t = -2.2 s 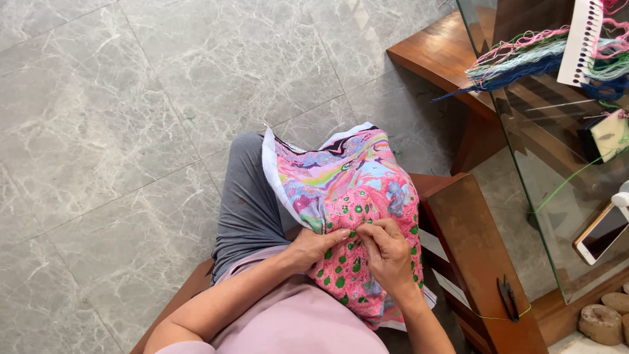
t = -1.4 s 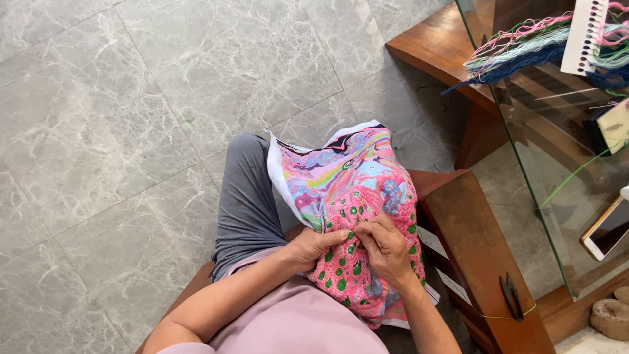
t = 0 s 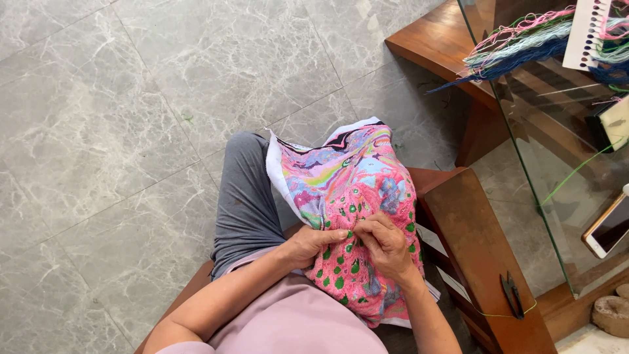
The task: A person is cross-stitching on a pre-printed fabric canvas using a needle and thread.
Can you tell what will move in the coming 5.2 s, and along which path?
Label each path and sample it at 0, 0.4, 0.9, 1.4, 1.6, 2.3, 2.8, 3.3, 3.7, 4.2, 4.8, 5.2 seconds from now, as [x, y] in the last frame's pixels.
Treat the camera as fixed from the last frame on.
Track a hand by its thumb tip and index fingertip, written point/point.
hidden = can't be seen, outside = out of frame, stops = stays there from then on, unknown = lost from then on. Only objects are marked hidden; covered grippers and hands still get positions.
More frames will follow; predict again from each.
embroidery needle with thread: [353, 231] [356, 231] [343, 241] [335, 262] [349, 252] [351, 239] [349, 239] [352, 233] stops
left hand: [349, 233]/[350, 222] [347, 234]/[351, 212] [348, 253]/[349, 225] [343, 250]/[338, 244] [344, 251]/[347, 232] [343, 250]/[346, 230] [341, 244]/[332, 240] [345, 234]/[347, 216] [348, 236]/[350, 225] stops
right hand: [357, 231]/[353, 231] [361, 235]/[357, 229] [349, 240]/[344, 242] [323, 283]/[323, 283] [352, 258]/[348, 255] [361, 243]/[353, 234] [368, 247]/[353, 238] [359, 236]/[355, 231] [359, 234]/[354, 234] stops

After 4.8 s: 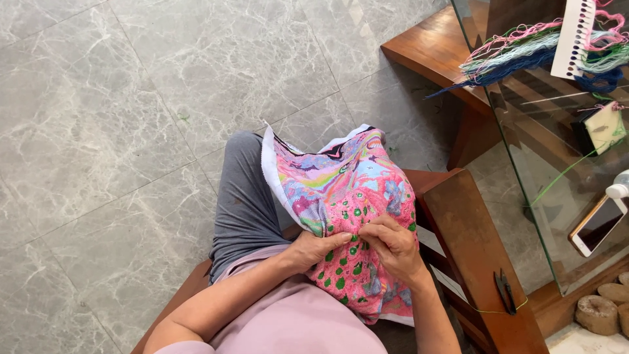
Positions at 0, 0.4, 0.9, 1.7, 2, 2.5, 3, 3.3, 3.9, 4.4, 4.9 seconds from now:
embroidery needle with thread: [358, 234] [357, 234] [357, 233] [349, 228] [367, 204] [360, 231] [352, 233] stops
left hand: [352, 235]/[352, 221] [353, 236]/[354, 224] [353, 239]/[352, 229] [352, 249]/[353, 226] [349, 246]/[352, 226] [348, 235]/[351, 223] [348, 237]/[349, 224] [348, 238]/[349, 223] [349, 234]/[350, 219] [351, 236]/[351, 227] [355, 236]/[353, 223]
right hand: [363, 235]/[358, 235] [363, 232]/[358, 235] [360, 232]/[356, 233] [354, 234]/[351, 235] [369, 212]/[364, 216] [375, 233]/[368, 231] [361, 238]/[356, 228] [365, 238]/[355, 229] [361, 236]/[359, 230] [360, 233]/[357, 235] [358, 236]/[356, 238]

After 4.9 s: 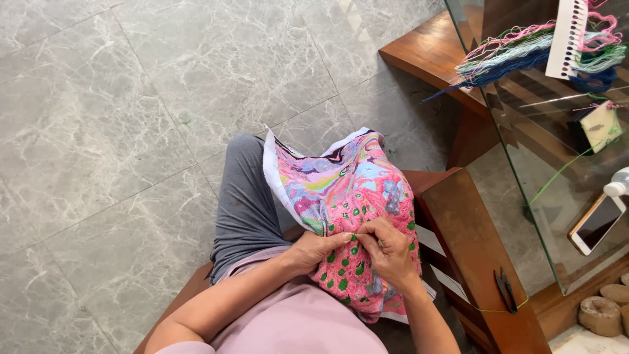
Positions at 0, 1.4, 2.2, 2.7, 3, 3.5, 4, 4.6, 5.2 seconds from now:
embroidery needle with thread: [357, 233] [350, 257] [356, 237] stops
left hand: [355, 234]/[353, 221] [348, 245]/[349, 231] [348, 245]/[348, 229] [348, 237]/[345, 214] [348, 233]/[348, 218] [349, 233]/[354, 224] [349, 237]/[353, 235] [352, 236]/[354, 227] [352, 237]/[354, 219]
right hand: [358, 234]/[356, 236] [354, 265]/[350, 263] [363, 242]/[359, 232] [364, 237]/[359, 230] [362, 234]/[358, 229] [361, 236]/[356, 228] [360, 233]/[356, 230] [363, 237]/[359, 231] [361, 234]/[359, 236]

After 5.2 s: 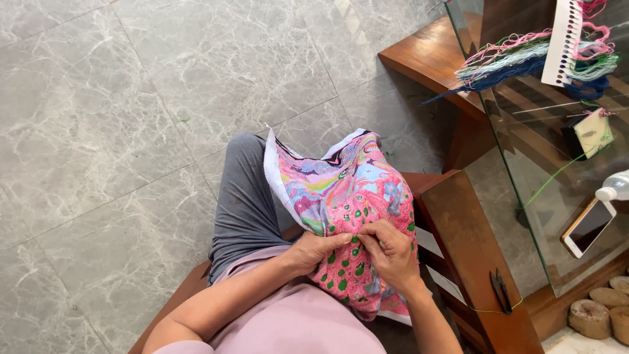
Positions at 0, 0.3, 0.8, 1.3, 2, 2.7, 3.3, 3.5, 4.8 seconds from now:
embroidery needle with thread: [358, 233] [351, 235] [352, 213] [365, 228] [355, 231] [354, 232] [353, 234] [357, 231] [359, 234]
right hand: [362, 234]/[359, 236] [360, 237]/[354, 236] [353, 220]/[351, 223] [374, 227]/[365, 227] [361, 237]/[357, 228] [362, 235]/[356, 231] [365, 236]/[357, 232] [362, 234]/[360, 231] [365, 235]/[362, 236]

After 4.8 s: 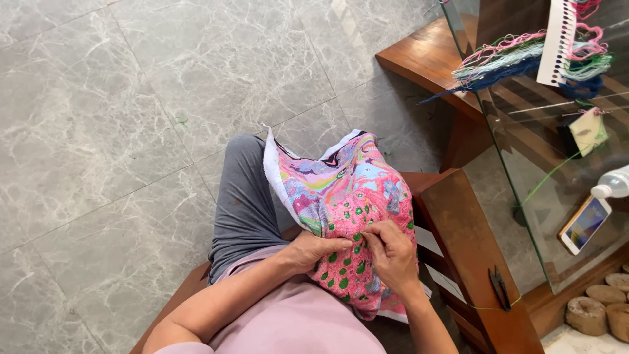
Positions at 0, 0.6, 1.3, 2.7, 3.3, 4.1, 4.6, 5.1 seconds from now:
embroidery needle with thread: [361, 232] [362, 234] [340, 254] [360, 231] [363, 229] stops
left hand: [352, 243]/[354, 223] [351, 246]/[353, 227] [349, 244]/[342, 239] [351, 245]/[352, 226] [355, 236]/[352, 218] [352, 231]/[349, 218] [358, 229]/[353, 216] [361, 229]/[356, 214]
right hand: [366, 233]/[363, 234] [367, 235]/[364, 235] [346, 263]/[342, 265] [375, 235]/[364, 227] [367, 228]/[362, 230] stops

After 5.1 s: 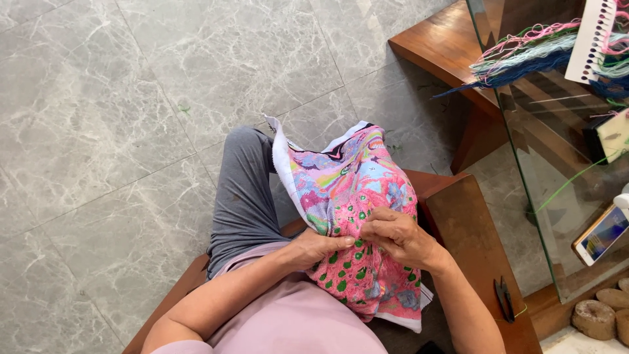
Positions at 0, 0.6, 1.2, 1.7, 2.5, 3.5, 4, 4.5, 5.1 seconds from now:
colorful printed cross-stitch canvas: [357, 210] [355, 207] [355, 213] [352, 218] [352, 213] [350, 211] [349, 211] [350, 214] [365, 234]
embroidery needle with thread: [359, 236] [358, 233] [361, 238] [347, 242] [366, 242] [352, 238] [348, 241] [346, 236] hidden
left hand: [357, 238]/[354, 220] [355, 236]/[351, 218] [356, 248]/[356, 226] [353, 257]/[357, 232] [343, 257]/[344, 245] [345, 246]/[350, 222] [347, 245]/[348, 223] [347, 248]/[344, 226] [369, 246]/[367, 232]
right hand: [365, 235]/[356, 239] [362, 232]/[357, 235] [364, 238]/[361, 238] [349, 247]/[349, 246] [366, 248]/[363, 255] [366, 240]/[354, 235] [366, 237]/[355, 236] [350, 237]/[351, 231] [310, 259]/[304, 261]

